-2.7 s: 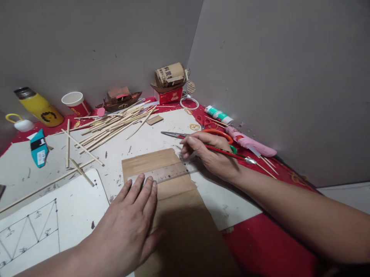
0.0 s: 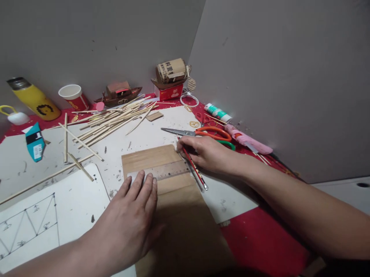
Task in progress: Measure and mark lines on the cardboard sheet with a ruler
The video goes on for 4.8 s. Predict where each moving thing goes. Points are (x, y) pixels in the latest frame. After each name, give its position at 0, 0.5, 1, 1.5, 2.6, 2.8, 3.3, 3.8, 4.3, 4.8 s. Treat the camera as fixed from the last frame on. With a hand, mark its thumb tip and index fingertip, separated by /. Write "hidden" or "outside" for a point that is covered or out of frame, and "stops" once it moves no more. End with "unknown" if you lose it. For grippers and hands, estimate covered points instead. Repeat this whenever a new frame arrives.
red pencil: (193, 165) (193, 178) (197, 175) (201, 172) (203, 170) (202, 170) stops
left hand: (164, 221)/(158, 184) (166, 222)/(157, 184) (171, 239)/(158, 187) (172, 245)/(164, 190) (172, 241)/(168, 198) (170, 241)/(165, 198) (137, 186)/(143, 182) (137, 208)/(150, 186) (140, 182)/(143, 168) (133, 169)/(132, 163)
right hand: (185, 151)/(182, 153) (179, 172)/(174, 168) (184, 169)/(178, 165) (189, 167)/(182, 164) (194, 165)/(186, 164) (193, 164)/(185, 164) (193, 165)/(184, 165) (192, 166)/(183, 165) stops

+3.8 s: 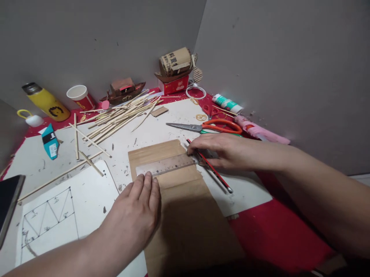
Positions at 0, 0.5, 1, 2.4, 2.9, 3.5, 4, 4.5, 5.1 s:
red pencil: (209, 165) (209, 166) (208, 166) (208, 139) (226, 144) (247, 142) (249, 144) (260, 137) (264, 133)
clear plastic ruler: (168, 165) (170, 164) (169, 169) (169, 120) (187, 134) stops
large brown cardboard sheet: (179, 202) (179, 202) (185, 200) (146, 170) (154, 176) (179, 179) (174, 171) (175, 151) (175, 144)
left hand: (145, 201)/(156, 181) (146, 176)/(149, 163) (140, 164)/(139, 159) (98, 131)/(99, 138) (99, 134)/(100, 145) (93, 131)/(106, 140) (134, 158)/(133, 171) (137, 162)/(145, 169) (123, 149)/(140, 158)
right hand: (199, 160)/(189, 159) (199, 160)/(190, 159) (198, 163)/(189, 160) (193, 141)/(194, 127) (194, 130)/(195, 129) (189, 146)/(182, 148) (187, 140)/(182, 143) (197, 125)/(188, 121) (204, 115)/(192, 115)

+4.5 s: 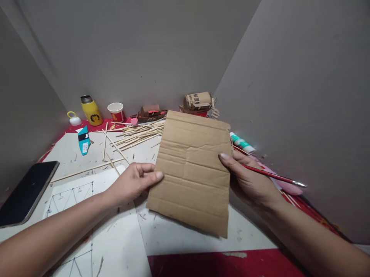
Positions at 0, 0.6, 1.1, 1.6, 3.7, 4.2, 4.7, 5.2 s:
red pencil: (272, 175) (275, 174) (267, 181) (290, 157) (238, 186) (300, 167) (266, 167) (157, 245)
clear plastic ruler: (204, 159) (204, 159) (204, 159) (204, 159) (204, 159) (203, 165) (191, 138) (93, 237)
large brown cardboard sheet: (192, 171) (192, 165) (187, 175) (175, 160) (176, 223) stops
left hand: (166, 170)/(167, 178) (158, 157)/(164, 168) (164, 170)/(167, 171) (144, 151)/(147, 146) (98, 171)/(98, 169) (176, 158)/(183, 155) (164, 140)/(164, 144) (101, 228)/(109, 216)
right hand: (216, 154)/(208, 148) (224, 147)/(212, 145) (216, 155)/(205, 155) (264, 132)/(241, 135) (202, 169)/(207, 172) (292, 129)/(267, 132) (239, 153)/(232, 141) (131, 237)/(113, 214)

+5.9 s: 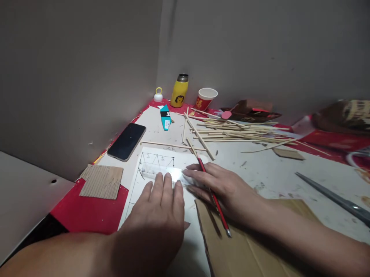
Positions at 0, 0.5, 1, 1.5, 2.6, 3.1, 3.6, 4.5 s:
red pencil: (213, 195) (221, 187) (224, 191) (212, 199) (214, 202) (231, 236) (279, 231) (230, 209)
clear plastic ruler: (171, 174) (177, 162) (180, 170) (173, 182) (175, 183) (180, 183) (180, 183) (176, 184)
large brown cardboard sheet: (269, 246) (269, 246) (269, 246) (269, 246) (269, 246) (269, 246) (295, 275) (275, 263)
left hand: (185, 217)/(179, 185) (157, 200)/(151, 176) (133, 184)/(136, 176) (139, 207)/(149, 195) (146, 206)/(153, 190) stops
right hand: (192, 187)/(183, 175) (198, 178)/(195, 168) (199, 183)/(193, 172) (189, 194)/(183, 182) (192, 193)/(183, 189) (198, 211)/(202, 219) (234, 215)/(221, 205) (207, 197)/(195, 189)

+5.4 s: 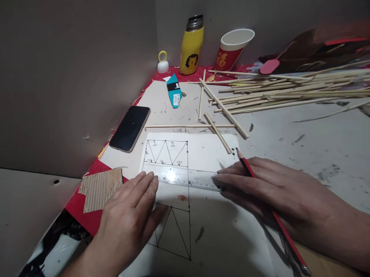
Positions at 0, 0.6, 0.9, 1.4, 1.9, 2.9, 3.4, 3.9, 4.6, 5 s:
red pencil: (272, 209) (271, 209) (270, 208) (271, 208) (270, 206) (278, 212) (294, 222) (319, 236) outside (330, 198)
clear plastic ruler: (188, 178) (189, 177) (189, 177) (188, 178) (189, 177) (188, 179) (194, 190) (203, 203) (167, 188) (181, 192)
left hand: (159, 204)/(159, 181) (157, 204)/(159, 181) (158, 204)/(160, 181) (157, 204)/(159, 181) (158, 205)/(160, 181) (152, 205)/(159, 189) (154, 201)/(160, 180) (149, 203)/(160, 195) (162, 215)/(154, 217) (180, 226)/(168, 224)
right hand: (235, 191)/(214, 182) (236, 189)/(217, 182) (233, 188)/(217, 182) (234, 188)/(216, 183) (233, 187)/(217, 182) (236, 190)/(223, 189) (247, 198)/(230, 196) (257, 203)/(232, 196) (298, 161)/(271, 144) (267, 177)/(244, 160)

